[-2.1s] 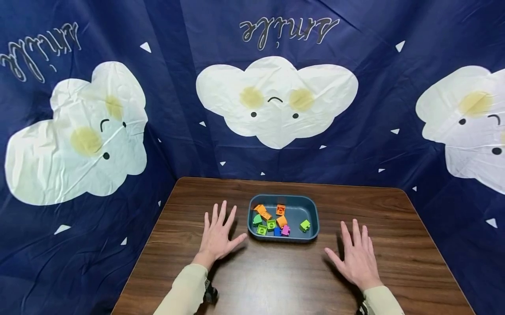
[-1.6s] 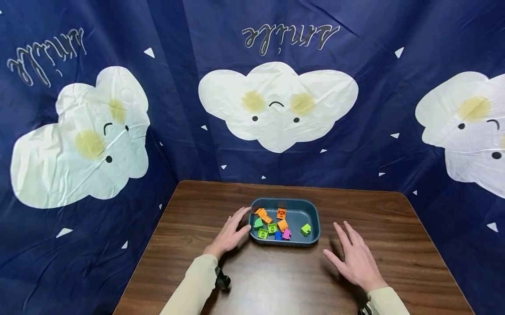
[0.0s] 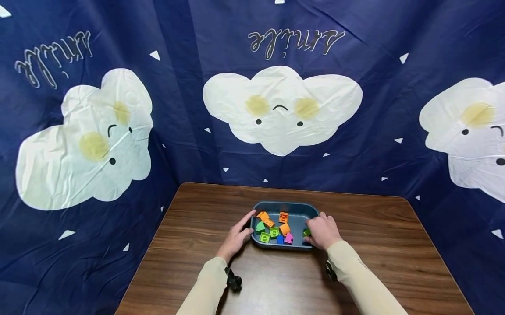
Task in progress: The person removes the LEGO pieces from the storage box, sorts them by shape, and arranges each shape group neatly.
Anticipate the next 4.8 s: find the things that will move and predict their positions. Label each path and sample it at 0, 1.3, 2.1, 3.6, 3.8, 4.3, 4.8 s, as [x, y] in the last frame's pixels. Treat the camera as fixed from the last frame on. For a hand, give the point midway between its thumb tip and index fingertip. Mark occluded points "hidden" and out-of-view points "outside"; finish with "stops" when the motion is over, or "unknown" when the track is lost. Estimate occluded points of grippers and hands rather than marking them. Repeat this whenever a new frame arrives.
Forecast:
lime green square brick: [306, 233] [291, 239] [264, 263] [257, 262] stops
right hand: [300, 237] [278, 240] [255, 265] [250, 264] [250, 264] [250, 264] [255, 269]

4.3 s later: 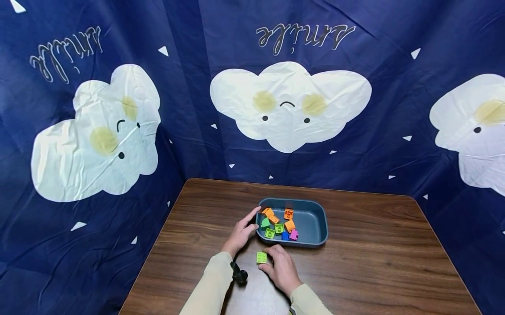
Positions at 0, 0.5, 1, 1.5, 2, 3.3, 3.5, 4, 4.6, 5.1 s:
lime green square brick: [279, 228] [279, 228] [279, 228] [279, 228] [278, 228] [283, 225] [285, 224] [288, 222] [286, 231] [283, 249]
right hand: [254, 260] [260, 265] [270, 247] [276, 229] [272, 233] [277, 228] [277, 225] [278, 224] [279, 234] [275, 250]

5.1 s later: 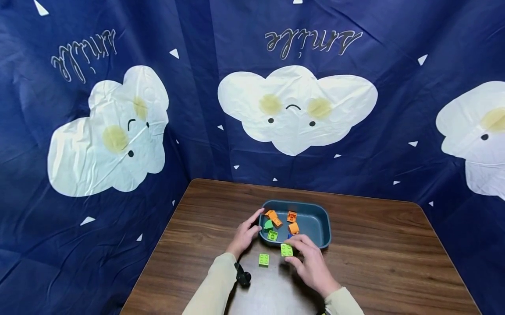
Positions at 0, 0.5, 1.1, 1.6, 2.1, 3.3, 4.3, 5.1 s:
lime green square brick: [286, 250] [281, 261] stops
right hand: [278, 252] [274, 264] [270, 265] [270, 264] [270, 264] [270, 264] [276, 267] [277, 236]

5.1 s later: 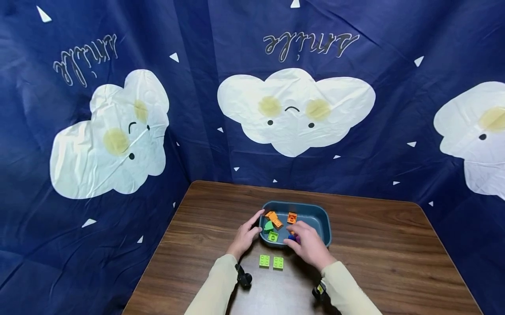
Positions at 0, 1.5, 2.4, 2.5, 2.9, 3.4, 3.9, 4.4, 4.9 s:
lime green square brick: [273, 237] [273, 236] [275, 230] [276, 229] [281, 226] [288, 228] [296, 235] [300, 250] [294, 262]
right hand: [277, 237] [266, 239] [268, 232] [268, 231] [272, 229] [280, 233] [287, 238] [290, 251] [287, 265]

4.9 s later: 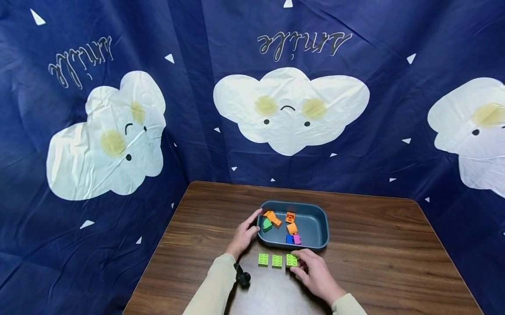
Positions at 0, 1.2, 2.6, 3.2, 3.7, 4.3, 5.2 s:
right hand: [285, 263] [285, 265] [285, 266] [285, 266] [288, 265] [287, 258] [291, 236]

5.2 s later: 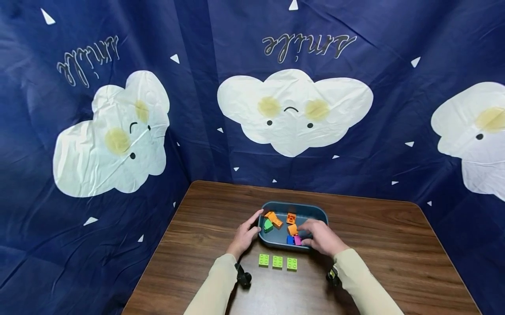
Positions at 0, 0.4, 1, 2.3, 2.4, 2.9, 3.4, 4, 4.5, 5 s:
pink square brick: [297, 240] [297, 240] [298, 240] [304, 230] [303, 230] [303, 232] [305, 233] [309, 235] [311, 249] [306, 264]
right hand: [292, 237] [290, 241] [289, 242] [295, 233] [295, 232] [298, 231] [299, 228] [301, 239] [303, 252] [300, 267]

